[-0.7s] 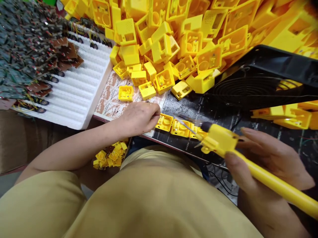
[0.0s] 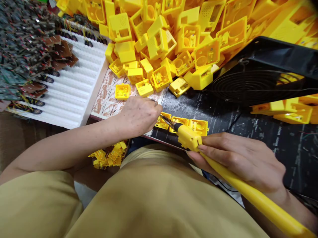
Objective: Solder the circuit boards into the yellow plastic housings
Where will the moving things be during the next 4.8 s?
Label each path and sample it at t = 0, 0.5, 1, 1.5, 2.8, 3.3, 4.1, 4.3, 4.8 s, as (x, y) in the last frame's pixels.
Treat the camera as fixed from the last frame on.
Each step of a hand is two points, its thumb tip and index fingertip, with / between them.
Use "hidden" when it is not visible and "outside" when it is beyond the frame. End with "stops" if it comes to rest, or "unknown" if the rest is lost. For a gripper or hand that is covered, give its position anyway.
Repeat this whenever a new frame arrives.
yellow soldering gun: (195, 142) (197, 142) (215, 141) (209, 145) hidden hidden (256, 84) (265, 93) (264, 96)
small wired circuit board: hidden hidden hidden hidden hidden hidden (207, 97) (196, 115) (195, 115)
small wired circuit board: hidden hidden hidden hidden hidden hidden (166, 91) (143, 81) (79, 79)
left hand: (154, 113)/(152, 115) (154, 112)/(151, 116) (155, 112)/(150, 116) (152, 115)/(153, 117) (153, 123)/(151, 124) (72, 55)/(63, 44) (187, 96)/(177, 95) (160, 89)/(155, 84) (143, 104)/(144, 101)
right hand: (193, 154)/(202, 156) (194, 153)/(203, 155) (213, 155)/(218, 139) (207, 153)/(210, 153) unknown

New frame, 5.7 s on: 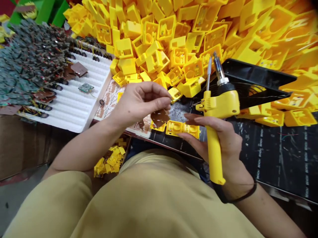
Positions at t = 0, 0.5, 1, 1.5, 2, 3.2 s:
yellow soldering gun: (218, 111) (215, 124) (215, 150) (198, 150) (209, 150) (211, 149)
left hand: (176, 100)/(169, 104) (164, 117)/(163, 118) (165, 117)/(160, 118) stops
right hand: (179, 135)/(192, 120) (185, 139)/(190, 130) (208, 159)/(219, 149) (196, 158)/(204, 160) (208, 157)/(211, 158) (212, 160)/(217, 156)

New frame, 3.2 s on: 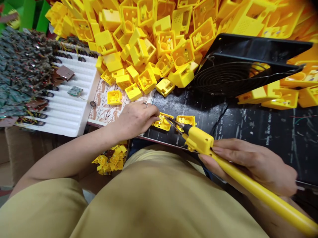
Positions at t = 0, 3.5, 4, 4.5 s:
yellow soldering gun: (203, 144) (200, 114) (189, 111) (178, 108)
yellow plastic housing: (186, 123) (177, 129) (173, 128) (169, 126)
yellow plastic housing: (115, 98) (161, 122) (157, 118) (157, 118)
small wired circuit board: (75, 91) (75, 91) (75, 96) (96, 101)
left hand: (157, 116)/(153, 116) (157, 124)/(163, 108) (70, 106)/(85, 91) (81, 100)/(86, 101)
right hand: (205, 155)/(210, 151) (179, 133)/(178, 118) unknown

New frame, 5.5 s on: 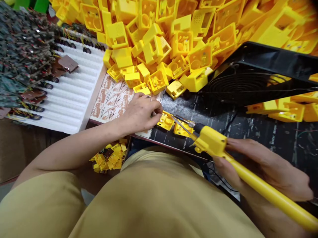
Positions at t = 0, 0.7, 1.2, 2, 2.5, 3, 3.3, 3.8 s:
yellow soldering gun: (215, 145) (207, 143) (216, 140) (208, 147) (212, 146) (216, 144) (216, 144) (221, 144)
left hand: (159, 113)/(158, 114) (159, 113)/(157, 115) (159, 114)/(159, 112) (156, 119)/(153, 121) (156, 119)/(154, 121) (156, 119)/(154, 121) (156, 119)/(154, 121) (156, 118)/(156, 117)
right hand: (214, 154)/(226, 138) (205, 152)/(207, 153) (214, 149)/(232, 133) (210, 157)/(214, 145) unknown

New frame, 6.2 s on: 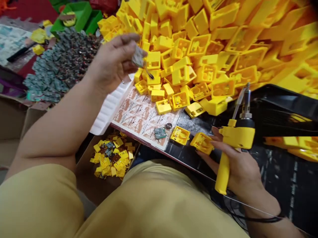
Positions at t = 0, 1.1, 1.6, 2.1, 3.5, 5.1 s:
yellow soldering gun: hidden (261, 148) (260, 172) (259, 195) (274, 191) hidden
yellow plastic housing: hidden (211, 156) (204, 145) stops
small wired circuit board: (138, 57) (226, 148) hidden hidden hidden hidden
left hand: (134, 47)/(139, 39) (233, 138)/(230, 140) (193, 139)/(190, 139) (193, 140)/(189, 140) (199, 136)/(194, 137) (206, 138)/(202, 125)

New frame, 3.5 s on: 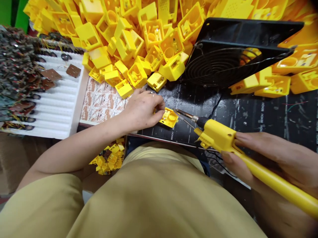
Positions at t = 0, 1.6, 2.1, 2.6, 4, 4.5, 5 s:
yellow soldering gun: (222, 139) hidden hidden (247, 116) hidden (190, 109) (183, 107)
yellow plastic housing: hidden hidden hidden (150, 99) hidden (167, 123) (161, 124)
small wired circuit board: (74, 71) (74, 71) (74, 71) (74, 71) (74, 71) (76, 74) (86, 71)
left hand: (161, 110)/(160, 112) (163, 109)/(162, 97) (98, 133)/(104, 118) (144, 105)/(157, 93) (143, 130)/(157, 127) (89, 73)/(83, 73) (80, 70)/(77, 68)

